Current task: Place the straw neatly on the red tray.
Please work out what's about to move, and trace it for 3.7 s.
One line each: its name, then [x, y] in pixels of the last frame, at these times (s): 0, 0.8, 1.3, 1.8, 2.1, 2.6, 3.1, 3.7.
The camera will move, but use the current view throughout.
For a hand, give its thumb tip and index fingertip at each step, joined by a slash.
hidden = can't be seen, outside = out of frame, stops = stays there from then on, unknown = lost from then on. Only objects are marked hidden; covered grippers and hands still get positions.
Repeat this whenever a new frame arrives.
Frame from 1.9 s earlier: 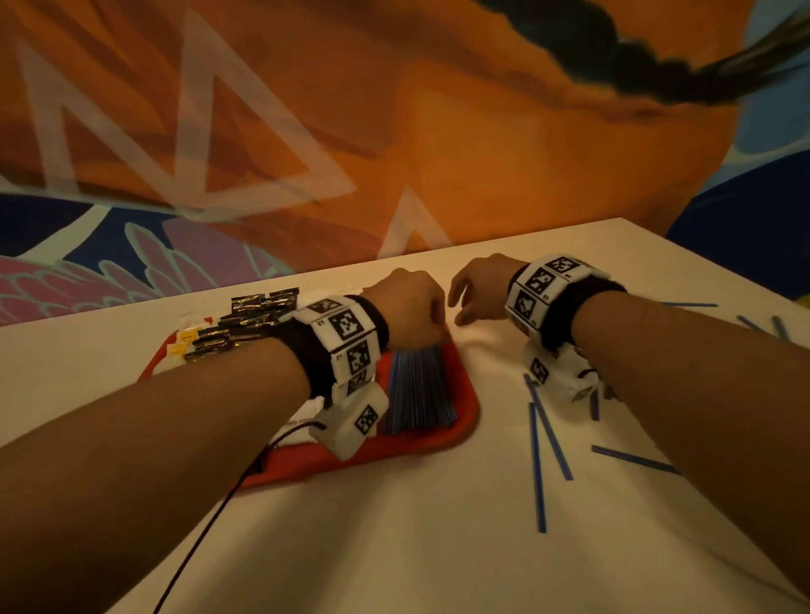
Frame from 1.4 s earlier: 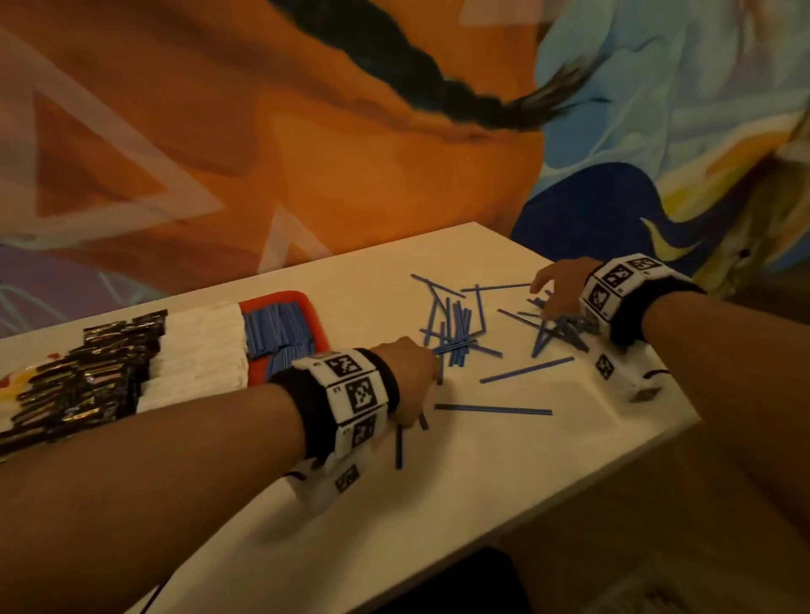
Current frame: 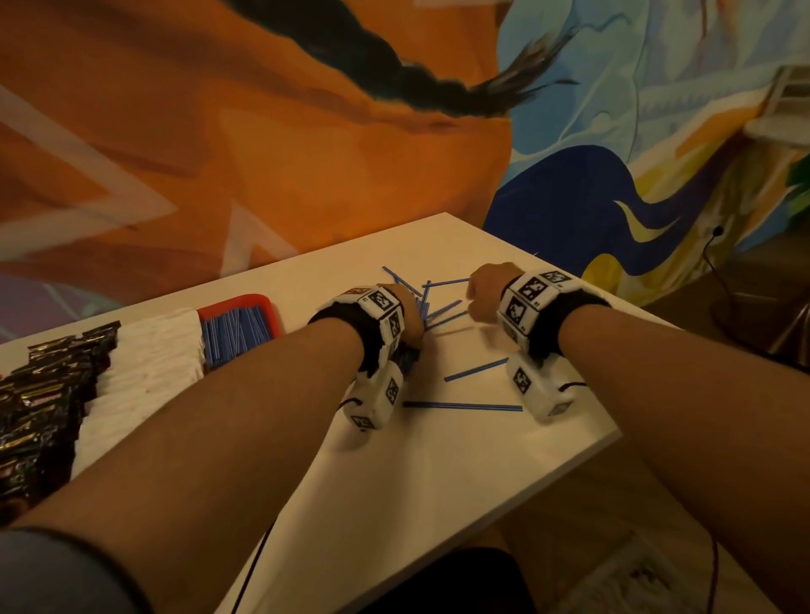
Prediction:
bunch of blue straws: [419, 308] [406, 309] [349, 302] [324, 279] [338, 273] [330, 287] [295, 281] [311, 293]
left hand: [424, 341]/[397, 329] [396, 329]/[388, 332] [350, 317]/[360, 316] [328, 283]/[338, 293] [336, 270]/[352, 285] [337, 286]/[329, 293] [313, 280]/[292, 304] [320, 315]/[313, 333]
right hand: [467, 310]/[475, 304] [481, 326]/[499, 310] [413, 296]/[407, 288] [371, 283]/[370, 285] [357, 268]/[356, 258] [334, 180]/[316, 204] [318, 257]/[329, 262] [364, 381]/[382, 375]

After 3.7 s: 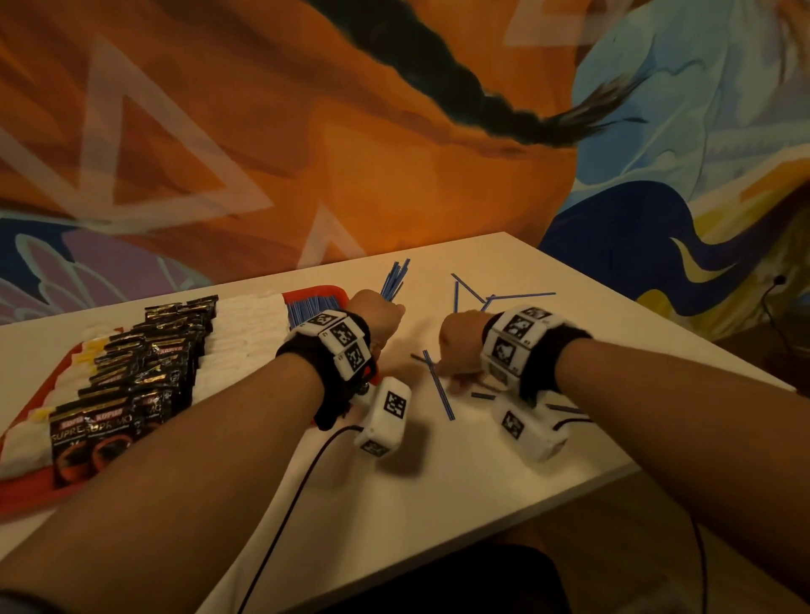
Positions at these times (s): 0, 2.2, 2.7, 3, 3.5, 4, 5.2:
bunch of blue straws: [391, 289] hidden [473, 267] [465, 272] [450, 282] [475, 311] [241, 237]

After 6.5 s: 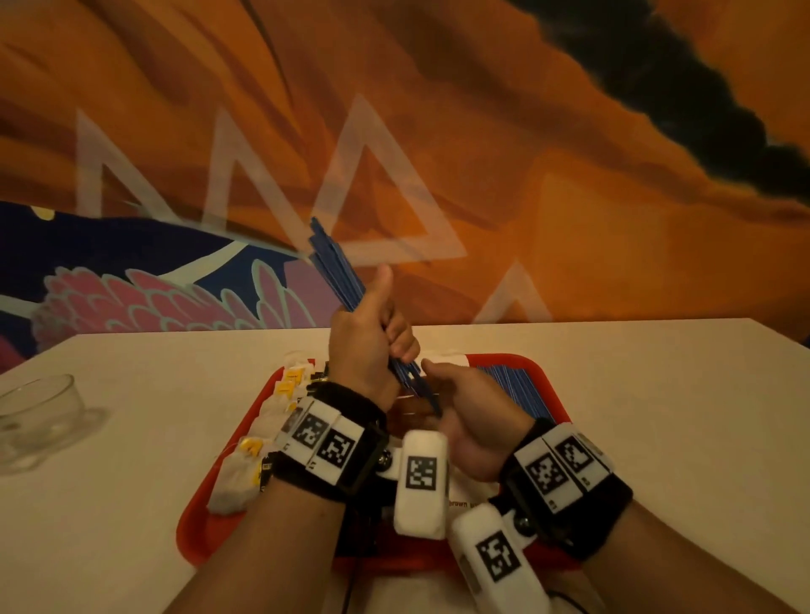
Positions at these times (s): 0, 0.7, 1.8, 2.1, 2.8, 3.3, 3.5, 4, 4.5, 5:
bunch of blue straws: [364, 308] [464, 314] [468, 332] [469, 331] [472, 329] [452, 344] [444, 347] [417, 359] [418, 344] [450, 341]
left hand: [389, 267]/[382, 329] [477, 338]/[440, 360] [486, 345]/[486, 315] [476, 328]/[479, 314] [478, 307]/[477, 307] [449, 290]/[437, 327] [428, 285]/[420, 327] [394, 281]/[393, 314] [369, 274]/[397, 291] [358, 275]/[374, 307]
right hand: [419, 363]/[392, 382] [531, 236]/[498, 225] [508, 332]/[519, 339] [471, 339]/[499, 332] [506, 253]/[480, 270] [452, 371]/[450, 372] [431, 375]/[430, 370] [408, 391]/[395, 370] [417, 368]/[449, 385] [526, 262]/[471, 277]

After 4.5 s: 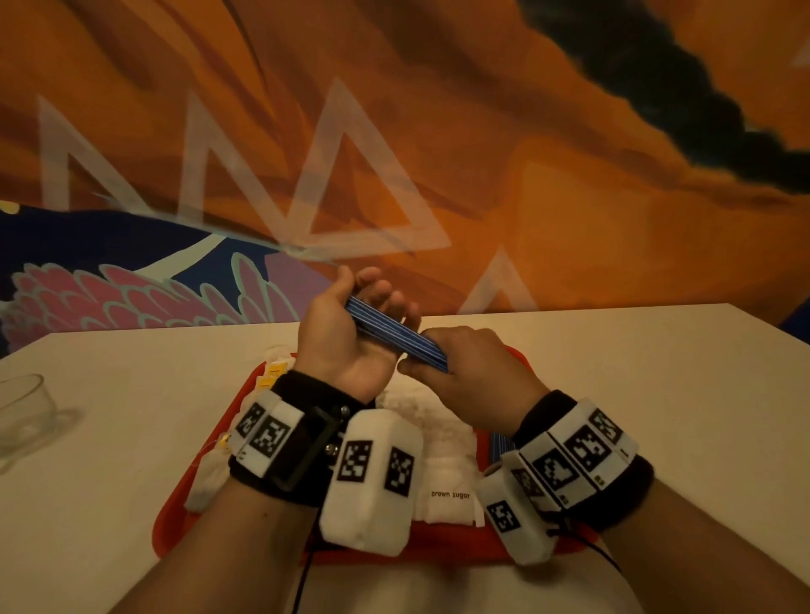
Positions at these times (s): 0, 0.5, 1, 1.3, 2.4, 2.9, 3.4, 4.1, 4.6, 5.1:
bunch of blue straws: [397, 334] [429, 330] [403, 333] [398, 326] [438, 288] [455, 312] [508, 436] [514, 469] stops
left hand: [346, 264]/[374, 280] [334, 264]/[350, 296] [300, 258]/[329, 285] [350, 271]/[353, 250] [358, 219]/[422, 248] [466, 290]/[472, 291] [509, 445]/[486, 434] [511, 455]/[492, 453] [502, 473]/[496, 451] [514, 482]/[507, 455]
right hand: [396, 358]/[428, 375] [503, 248]/[449, 265] [435, 276]/[403, 332] [425, 288]/[415, 337] [440, 347]/[444, 359] [459, 388]/[485, 383] [542, 443]/[545, 432] [531, 477]/[521, 440] [536, 502]/[509, 449] [527, 496]/[513, 440]

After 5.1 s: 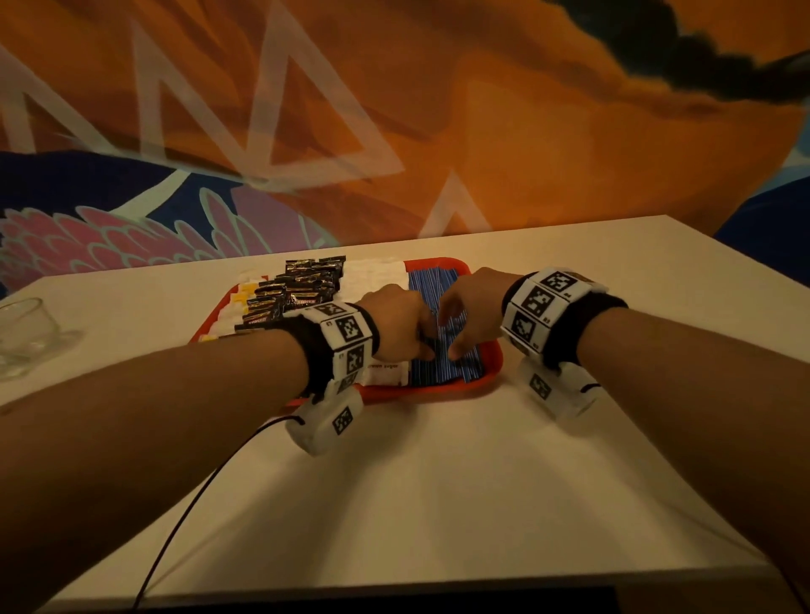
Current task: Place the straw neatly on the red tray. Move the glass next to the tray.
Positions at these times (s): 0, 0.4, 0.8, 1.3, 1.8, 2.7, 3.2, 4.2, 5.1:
bunch of blue straws: [442, 347] [350, 293] stops
left hand: [436, 349]/[435, 334] [336, 283]/[329, 286] [189, 337]/[174, 333] unknown
right hand: [444, 357]/[441, 323] [431, 308]/[448, 304] [451, 311]/[480, 308] [466, 314]/[478, 325] [401, 292]/[405, 301] [379, 277]/[386, 283] [311, 256]/[315, 263] [42, 335]/[45, 338] outside/[3, 363]

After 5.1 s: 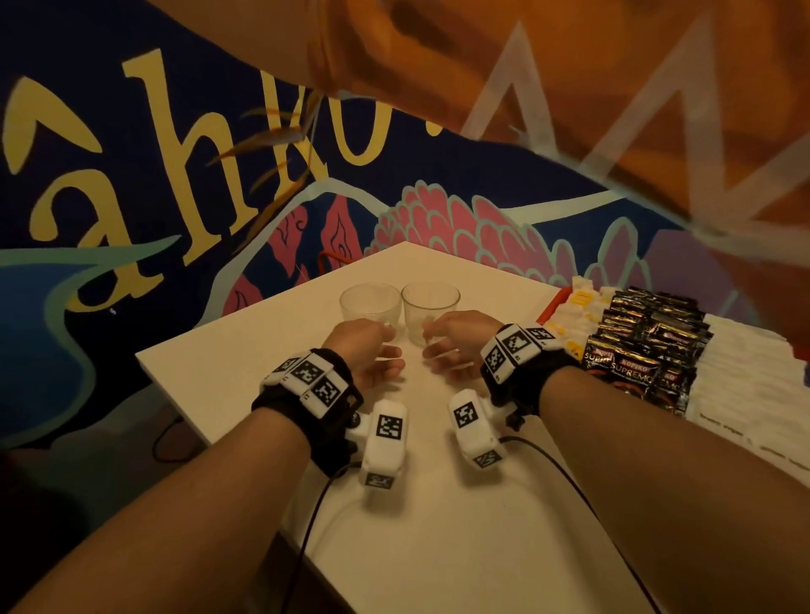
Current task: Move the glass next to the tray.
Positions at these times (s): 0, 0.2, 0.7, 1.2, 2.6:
frosted glass cup: [370, 309] [369, 309] [373, 300] [633, 280] outside
clear glass cup: [430, 309] [430, 309] [441, 294] [760, 301] outside
left hand: [393, 333]/[397, 337] [383, 320]/[387, 338] [383, 313]/[386, 328] [658, 308]/[652, 318] outside
right hand: [422, 325]/[424, 340] [427, 316]/[421, 340] [450, 305]/[444, 323] [784, 322]/[777, 347] outside

